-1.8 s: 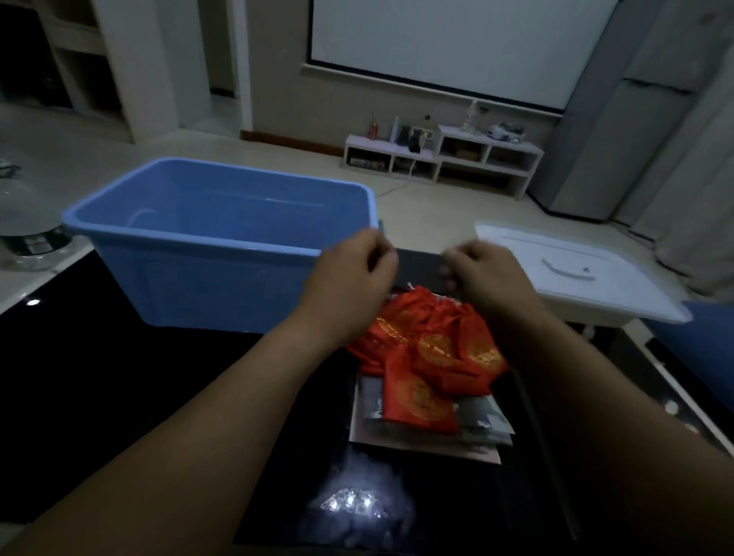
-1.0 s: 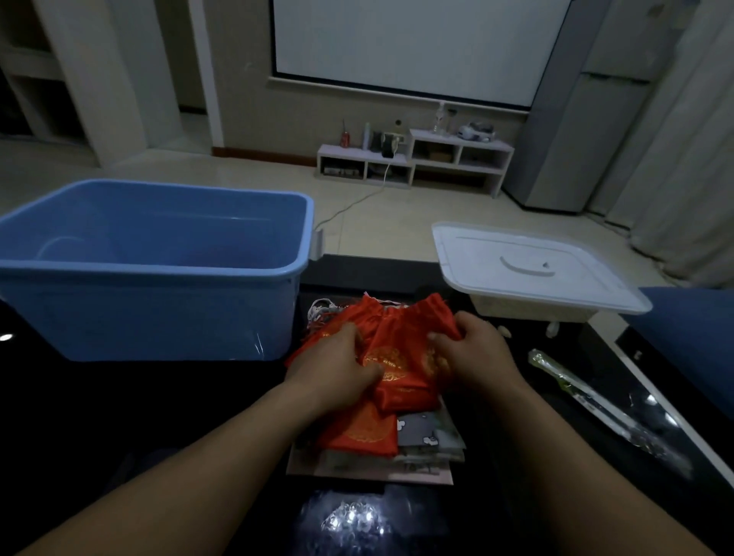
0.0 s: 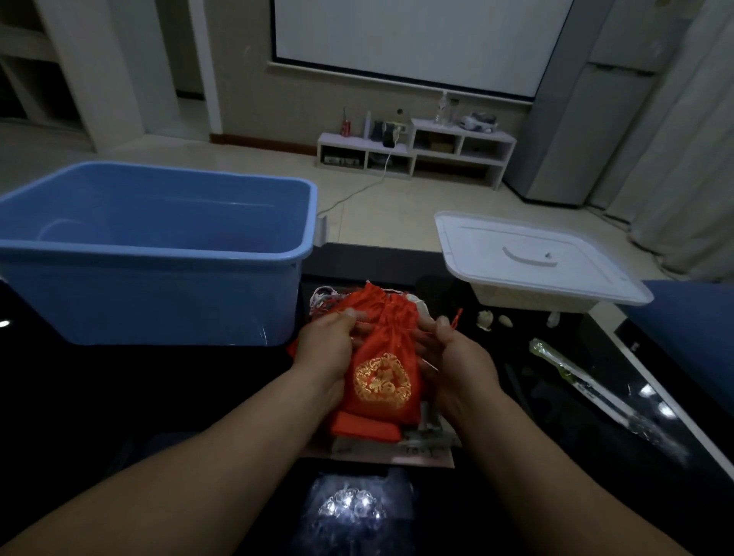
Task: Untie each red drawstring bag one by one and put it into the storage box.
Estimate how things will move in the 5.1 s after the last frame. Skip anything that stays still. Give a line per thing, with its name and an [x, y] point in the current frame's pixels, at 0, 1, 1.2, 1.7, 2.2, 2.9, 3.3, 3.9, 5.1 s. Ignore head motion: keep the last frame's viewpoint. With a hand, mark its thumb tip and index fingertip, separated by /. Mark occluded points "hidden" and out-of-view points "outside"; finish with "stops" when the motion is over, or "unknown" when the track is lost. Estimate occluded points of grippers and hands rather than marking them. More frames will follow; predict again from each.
red drawstring bag with gold emblem: [383, 367] [385, 379] [384, 381] [383, 382] [376, 415] [378, 406] [383, 406] [384, 412] [397, 417]
left hand: [354, 314]/[371, 319] [394, 312]/[400, 323] [389, 308]/[396, 319] [371, 307]/[375, 321] [401, 306]/[406, 325] [394, 345]/[403, 337] [388, 333]/[382, 345] [387, 352]/[383, 356] [391, 359]/[384, 363]
right hand: [437, 321]/[411, 327] [414, 286]/[397, 285] [398, 328]/[402, 312] [406, 328]/[401, 327] [384, 354]/[373, 354] [390, 337]/[386, 347] [394, 337]/[394, 344] [396, 346]/[392, 343] [398, 345]/[395, 344]

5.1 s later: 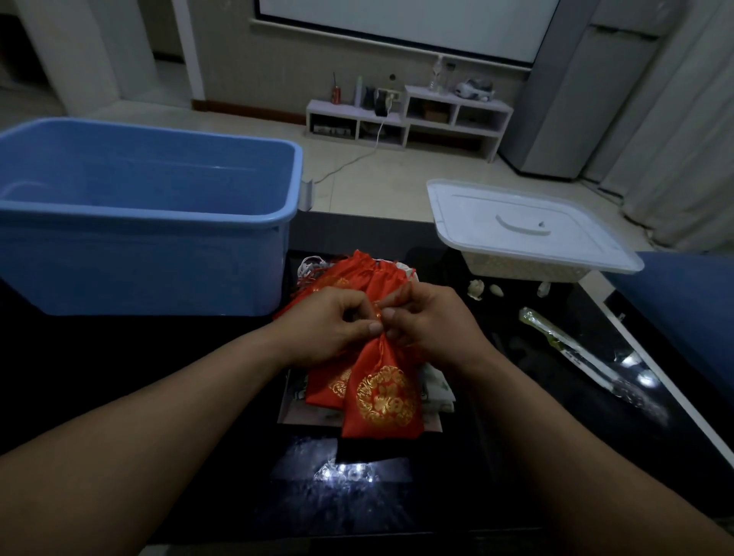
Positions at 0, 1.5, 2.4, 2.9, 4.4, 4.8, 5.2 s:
red drawstring bag with gold emblem: [384, 383] [387, 381] [363, 304] [194, 169] hidden hidden hidden
red drawstring bag with gold emblem: hidden hidden hidden [367, 313] [382, 302] [391, 300] [367, 350]
left hand: [379, 326]/[372, 330] [370, 322]/[359, 327] [353, 273]/[362, 285] [110, 133]/[108, 120] [364, 304]/[361, 283] [369, 301]/[381, 308] [366, 309]/[372, 320]
right hand: [386, 313]/[384, 311] [392, 318]/[388, 318] [372, 299]/[363, 300] [240, 132]/[252, 157] [392, 314]/[395, 308] [404, 282]/[386, 302] [391, 299]/[374, 307]

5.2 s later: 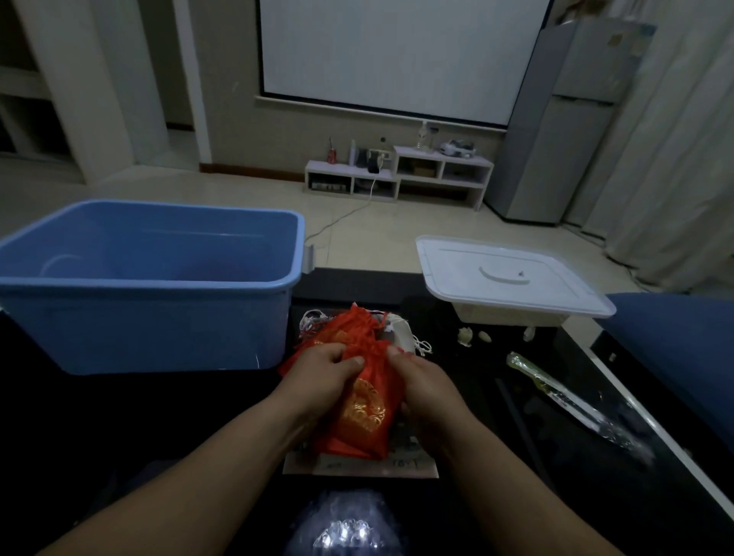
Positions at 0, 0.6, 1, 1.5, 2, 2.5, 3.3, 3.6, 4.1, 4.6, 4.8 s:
left hand: [363, 361]/[368, 371] [330, 342]/[339, 340] [320, 321]/[334, 330] [337, 347]/[331, 362] [332, 352]/[328, 356] [346, 360]/[341, 367] [317, 346]/[320, 339] [348, 324]/[355, 322] [392, 321]/[405, 330] [365, 307]/[375, 323] [366, 317]/[371, 328]
right hand: [385, 350]/[371, 358] [414, 347]/[395, 352] [419, 341]/[398, 349] [419, 333]/[395, 341] [418, 338]/[396, 345] [419, 323]/[396, 337] [447, 348]/[427, 347] [437, 326]/[420, 335] [390, 299]/[376, 299] [374, 351]/[366, 336] [376, 350]/[372, 343]

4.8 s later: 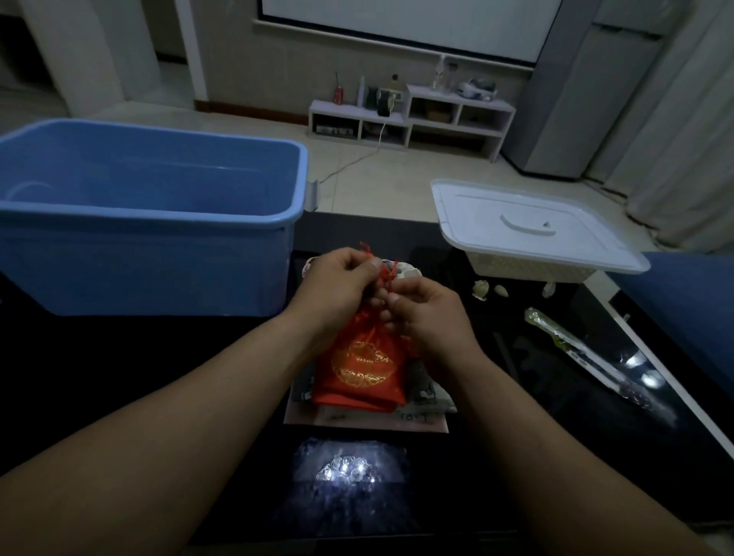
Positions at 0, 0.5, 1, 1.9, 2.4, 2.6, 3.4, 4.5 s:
red drawstring bag with gold emblem: [364, 353] [362, 356] [348, 369] [350, 365] [351, 361] [354, 366] [352, 363] [359, 370]
left hand: [377, 261]/[382, 274] [359, 283]/[362, 291] [379, 253]/[390, 251] [362, 321]/[380, 316] [367, 295]/[352, 315] [374, 315]/[365, 346] [378, 315]/[370, 318] [377, 315]/[373, 322]
right hand: [386, 299]/[382, 292] [389, 305]/[385, 303] [366, 309]/[354, 306] [381, 306]/[376, 318] [382, 302]/[380, 311] [383, 310]/[377, 315] [384, 307]/[380, 313] [387, 311]/[379, 309]

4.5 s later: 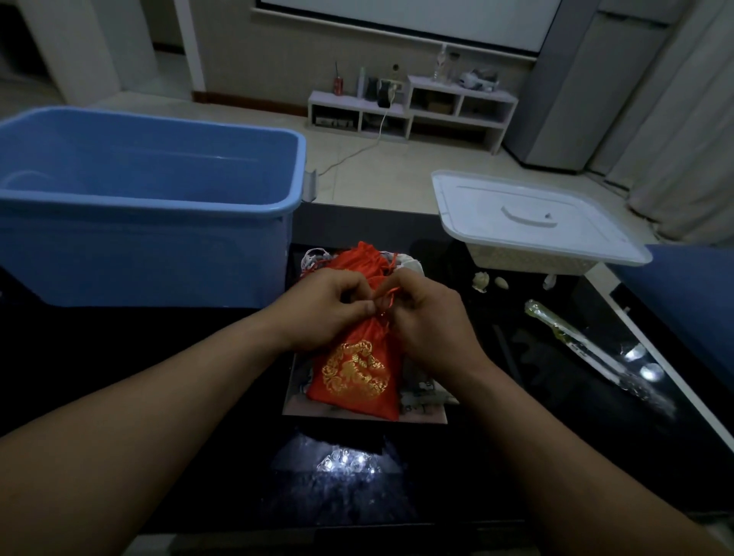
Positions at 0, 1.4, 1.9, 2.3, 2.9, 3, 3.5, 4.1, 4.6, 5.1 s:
red drawstring bag with gold emblem: [358, 361] [356, 377] [355, 371] [358, 374] [364, 355] [365, 359] [308, 173] hidden hidden hidden
red drawstring bag with gold emblem: hidden hidden hidden hidden hidden hidden [387, 318] [387, 318] [386, 313] [383, 302]
left hand: [376, 306]/[372, 313] [369, 319]/[358, 321] [371, 311]/[372, 318] [368, 312]/[355, 317] [359, 291]/[353, 304] [377, 301]/[364, 321] [239, 122]/[244, 129] [291, 198]/[291, 211] [377, 306]/[361, 325] [363, 273]/[372, 279]
right hand: [386, 303]/[378, 300] [375, 310]/[373, 310] [383, 313]/[373, 309] [378, 311]/[375, 310] [395, 314]/[394, 316] [399, 310]/[397, 313] [326, 169]/[315, 179] [360, 235]/[357, 249] [380, 319]/[398, 311] [384, 284]/[374, 290]

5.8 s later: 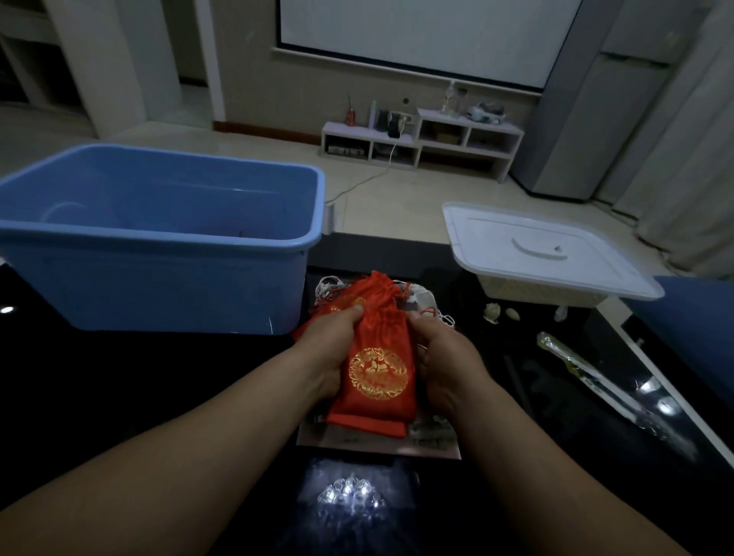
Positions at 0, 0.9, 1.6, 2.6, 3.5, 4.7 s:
red drawstring bag with gold emblem: [378, 365] [386, 377] [384, 376] [371, 374] [373, 373] [381, 378]
left hand: [371, 310]/[381, 324] [384, 310]/[375, 330] [387, 325]/[371, 343] [368, 319]/[359, 329] [378, 341]/[377, 344] [382, 341]/[376, 347]
right hand: [404, 317]/[391, 319] [399, 313]/[393, 324] [393, 325]/[393, 325] [377, 326]/[378, 347] [389, 333]/[385, 337] [387, 338]/[383, 337]

